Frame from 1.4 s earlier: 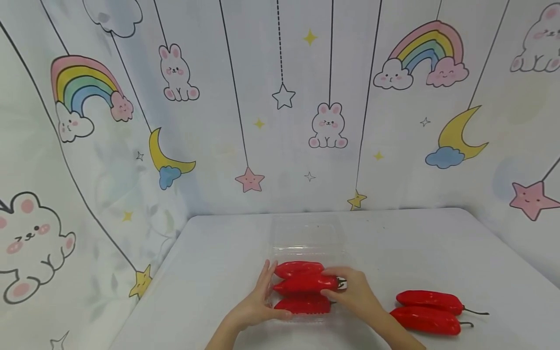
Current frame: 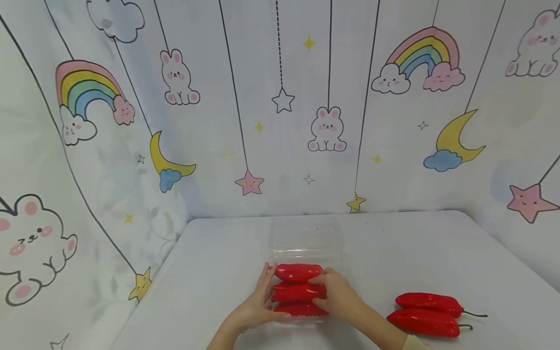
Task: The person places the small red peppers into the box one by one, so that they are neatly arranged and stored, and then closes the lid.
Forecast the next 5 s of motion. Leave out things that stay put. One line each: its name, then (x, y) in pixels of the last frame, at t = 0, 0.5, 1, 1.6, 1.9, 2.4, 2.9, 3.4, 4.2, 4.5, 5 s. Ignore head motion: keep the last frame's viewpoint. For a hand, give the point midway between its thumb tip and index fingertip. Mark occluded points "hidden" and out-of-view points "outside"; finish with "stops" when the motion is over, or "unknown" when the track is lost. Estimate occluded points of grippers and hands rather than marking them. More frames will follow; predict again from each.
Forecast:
right hand: (312, 296) (318, 287) (331, 275) (356, 271) (368, 272) (384, 276) (405, 282) (425, 288) (439, 296) stops

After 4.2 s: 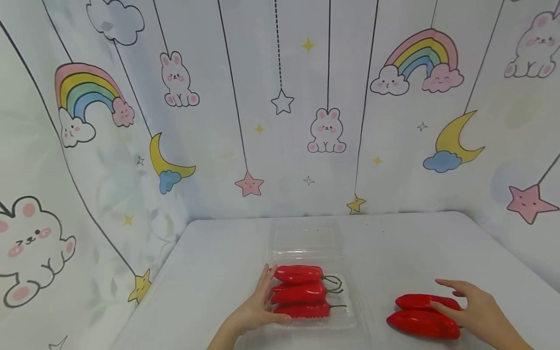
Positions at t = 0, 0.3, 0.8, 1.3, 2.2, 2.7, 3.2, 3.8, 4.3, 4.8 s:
small red pepper: (428, 303) (428, 303) (428, 303) (428, 303) (424, 302) hidden hidden (420, 286) (410, 282) (386, 276)

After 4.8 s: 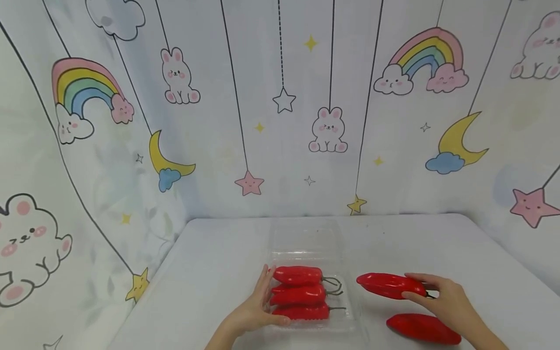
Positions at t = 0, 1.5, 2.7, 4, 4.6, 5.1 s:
small red pepper: (392, 286) (351, 285) (318, 295) (303, 307) stops
right hand: (409, 288) (367, 285) (331, 293) (317, 309) stops

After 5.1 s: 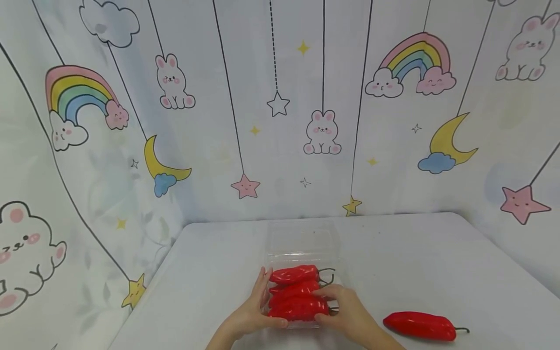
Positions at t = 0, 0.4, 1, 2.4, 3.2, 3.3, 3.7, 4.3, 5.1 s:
right hand: (313, 309) (320, 299) (353, 287) (399, 285) (427, 297) (431, 299) (438, 306) (441, 314) (436, 318)

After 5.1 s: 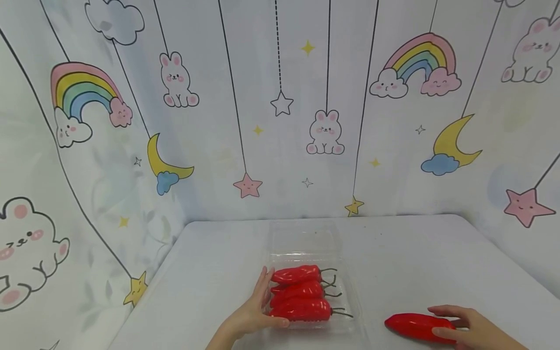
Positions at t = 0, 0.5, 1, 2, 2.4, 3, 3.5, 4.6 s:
small red pepper: (421, 328) (421, 326) (419, 323) (413, 308) (404, 300) (387, 290) (373, 281) (332, 276)
right hand: (438, 320) (437, 321) (439, 323) (433, 312) (424, 302) (406, 292) (391, 285) (351, 277)

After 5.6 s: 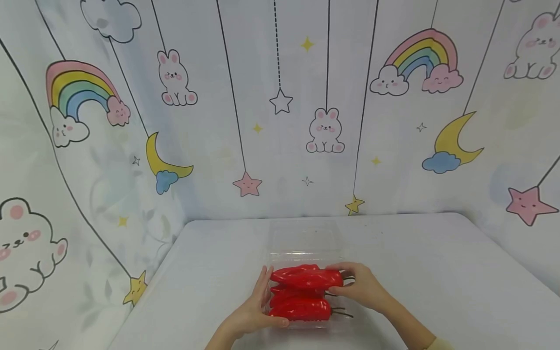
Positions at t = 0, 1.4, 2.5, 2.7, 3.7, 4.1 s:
small red pepper: (311, 280) (297, 290) stops
right hand: (328, 282) (311, 289) (339, 263) (344, 258) (347, 247) (346, 249)

